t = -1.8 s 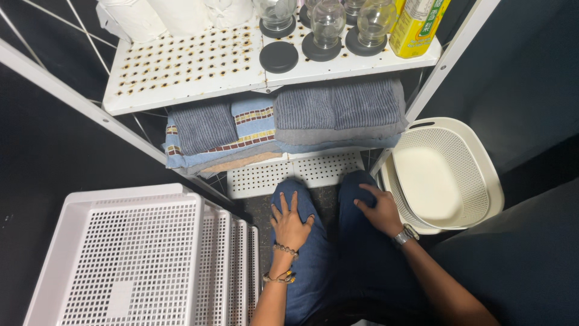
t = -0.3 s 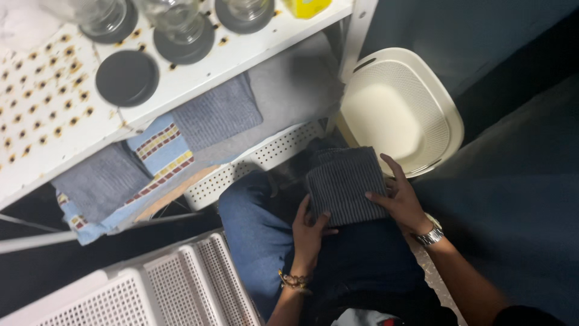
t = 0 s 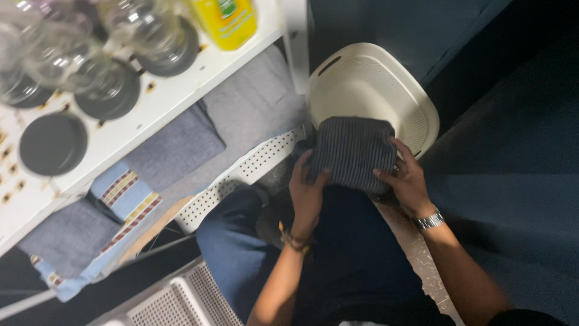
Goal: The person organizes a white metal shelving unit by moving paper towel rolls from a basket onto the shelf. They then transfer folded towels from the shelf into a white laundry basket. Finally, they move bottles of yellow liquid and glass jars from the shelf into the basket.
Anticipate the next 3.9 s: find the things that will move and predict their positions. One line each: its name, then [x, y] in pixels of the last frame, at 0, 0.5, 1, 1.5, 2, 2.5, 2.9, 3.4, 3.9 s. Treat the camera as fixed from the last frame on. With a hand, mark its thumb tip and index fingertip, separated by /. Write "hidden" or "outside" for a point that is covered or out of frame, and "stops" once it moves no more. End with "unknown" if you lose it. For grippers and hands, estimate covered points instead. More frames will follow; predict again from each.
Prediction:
dark gray ribbed cloth: [353, 154] [357, 102] [351, 108] stops
dark gray ribbed cloth: [175, 148] [175, 148] [175, 148] [175, 148] [179, 159] [316, 235] [367, 169] [385, 129] [392, 127]
left hand: [331, 172]/[314, 153] [340, 100]/[322, 91] [345, 128]/[345, 121] [225, 220]/[207, 215] [172, 183]/[161, 184] [299, 226]/[281, 200] [350, 179]/[333, 154] [367, 130]/[365, 120] [394, 124]/[385, 117]
right hand: [373, 178]/[391, 144] [375, 111]/[387, 94] [361, 118]/[374, 109] [288, 181]/[285, 171] [181, 145]/[200, 124] [328, 216]/[324, 188] [387, 159]/[398, 140] [404, 136]/[403, 113] [392, 134]/[399, 122]

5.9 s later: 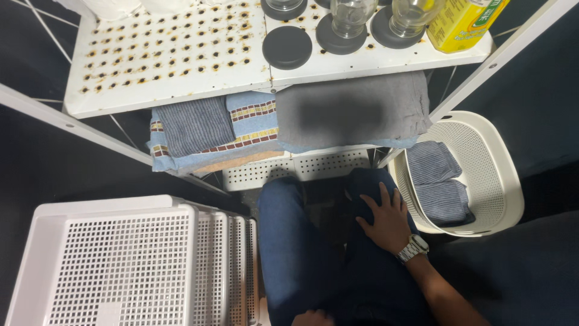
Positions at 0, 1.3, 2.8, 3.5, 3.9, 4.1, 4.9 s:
gray towel: [351, 111] [352, 104] [353, 251] [339, 218] [354, 226] [367, 228] [496, 181]
left hand: outside [307, 108]/[285, 123] [329, 325]/[335, 324] [306, 198]/[280, 183] [329, 243]/[281, 224] [315, 246]/[290, 224] [467, 153]/[480, 130]
right hand: [358, 224]/[363, 200] [402, 111]/[399, 119] [427, 283]/[394, 257] [362, 202]/[379, 181] [381, 211]/[400, 192] [401, 212]/[415, 195] [498, 211]/[536, 214]

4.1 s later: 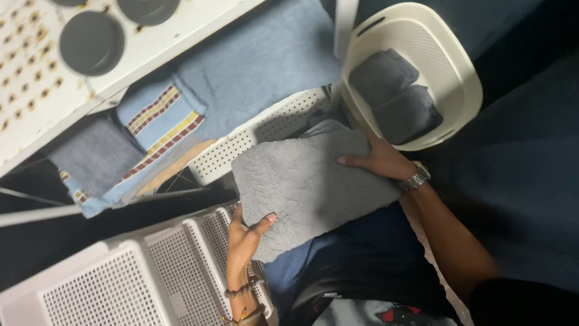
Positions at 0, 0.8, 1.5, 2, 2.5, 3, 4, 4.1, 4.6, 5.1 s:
dark gray ribbed cloth: [98, 156] [98, 156] [98, 156] [98, 156] [98, 156] [88, 157] [388, 115] [409, 103] [399, 84] [396, 96]
gray towel: [312, 186] [447, 70] [411, 76] [386, 68] stops
left hand: [270, 222]/[244, 207] [404, 56]/[410, 22] [367, 100]/[370, 96] [325, 163]/[327, 142] [232, 183]/[227, 177] [100, 169]/[120, 178] [373, 128]/[349, 102] [388, 118]/[363, 87] [387, 120]/[388, 96] [365, 145]/[365, 134]
right hand: [333, 161]/[353, 131] [450, 108]/[490, 96] [418, 126]/[432, 109] [330, 162]/[344, 132] [241, 180]/[239, 162] [153, 190]/[153, 167] [400, 132]/[425, 112] [414, 119]/[441, 103] [407, 104]/[434, 78] [388, 129]/[401, 112]

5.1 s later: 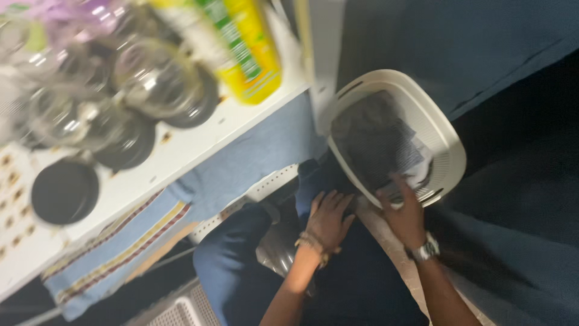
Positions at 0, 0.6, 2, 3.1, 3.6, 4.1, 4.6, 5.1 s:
light blue towel with checkered stripes: [118, 249] [118, 249] [103, 264] [279, 279] [283, 273] outside [290, 286] [440, 157]
left hand: [356, 216]/[355, 201] [302, 252]/[298, 235] [93, 290]/[131, 267] outside [223, 283]/[208, 264] outside [252, 324]/[225, 303] [377, 161]/[391, 114]
right hand: [378, 198]/[389, 178] [275, 183]/[278, 170] [178, 238]/[209, 200] [353, 224]/[352, 193] [318, 217]/[314, 199] [399, 301]/[396, 278] [318, 264]/[336, 213] [435, 203]/[474, 186]

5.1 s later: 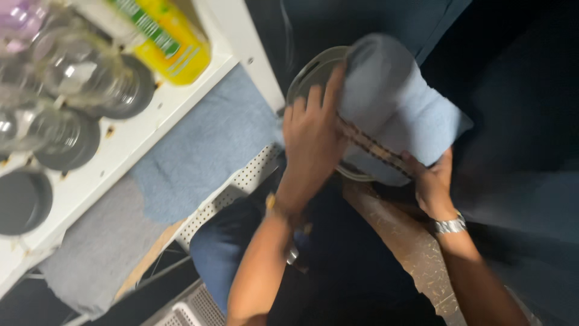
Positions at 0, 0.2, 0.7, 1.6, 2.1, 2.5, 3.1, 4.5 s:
light blue towel with checkered stripes: [398, 113] [378, 98] [360, 108] [310, 172] stops
blue terry towel with yellow pattern: [206, 149] [206, 149] [206, 149] [206, 149] [206, 149] [206, 149] [206, 149] [198, 207]
left hand: [337, 125]/[338, 74] [332, 94]/[330, 56] [344, 121]/[335, 101] [306, 266]/[297, 250] [288, 261]/[281, 254] [291, 246]/[287, 242] [218, 202]/[218, 196] [145, 299]/[124, 306]
right hand: [405, 161]/[438, 137] [385, 142]/[424, 131] [350, 171]/[356, 151] [287, 282]/[258, 274] [281, 284]/[253, 270] [289, 261]/[260, 259] [240, 175]/[248, 158] [291, 192]/[281, 168]

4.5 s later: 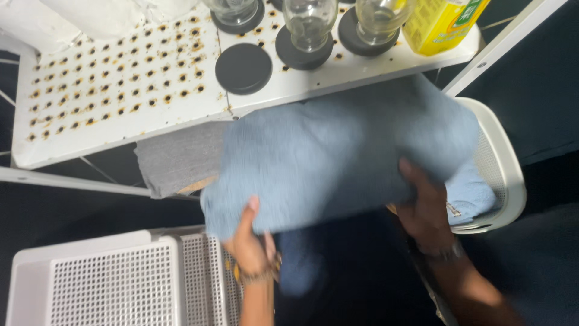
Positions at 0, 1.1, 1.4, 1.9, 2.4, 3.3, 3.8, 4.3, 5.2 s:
blue terry towel with yellow pattern: [337, 156] [338, 228] [334, 205] [333, 227] [453, 212] [499, 176] [479, 176] stops
left hand: [261, 201]/[225, 200] [265, 244]/[271, 228] [247, 207]/[255, 199] [279, 306]/[288, 271] [353, 195]/[332, 168] [441, 120]/[444, 118] [373, 194]/[388, 190] [310, 220]/[313, 211] [314, 187]/[310, 190]
right hand: [399, 191]/[407, 167] [427, 182]/[399, 173] [426, 147]/[385, 139] [415, 268]/[399, 238] [562, 248]/outside [502, 238]/[495, 232] [429, 215]/[426, 201] [323, 191]/[322, 183] [361, 128]/[366, 136]

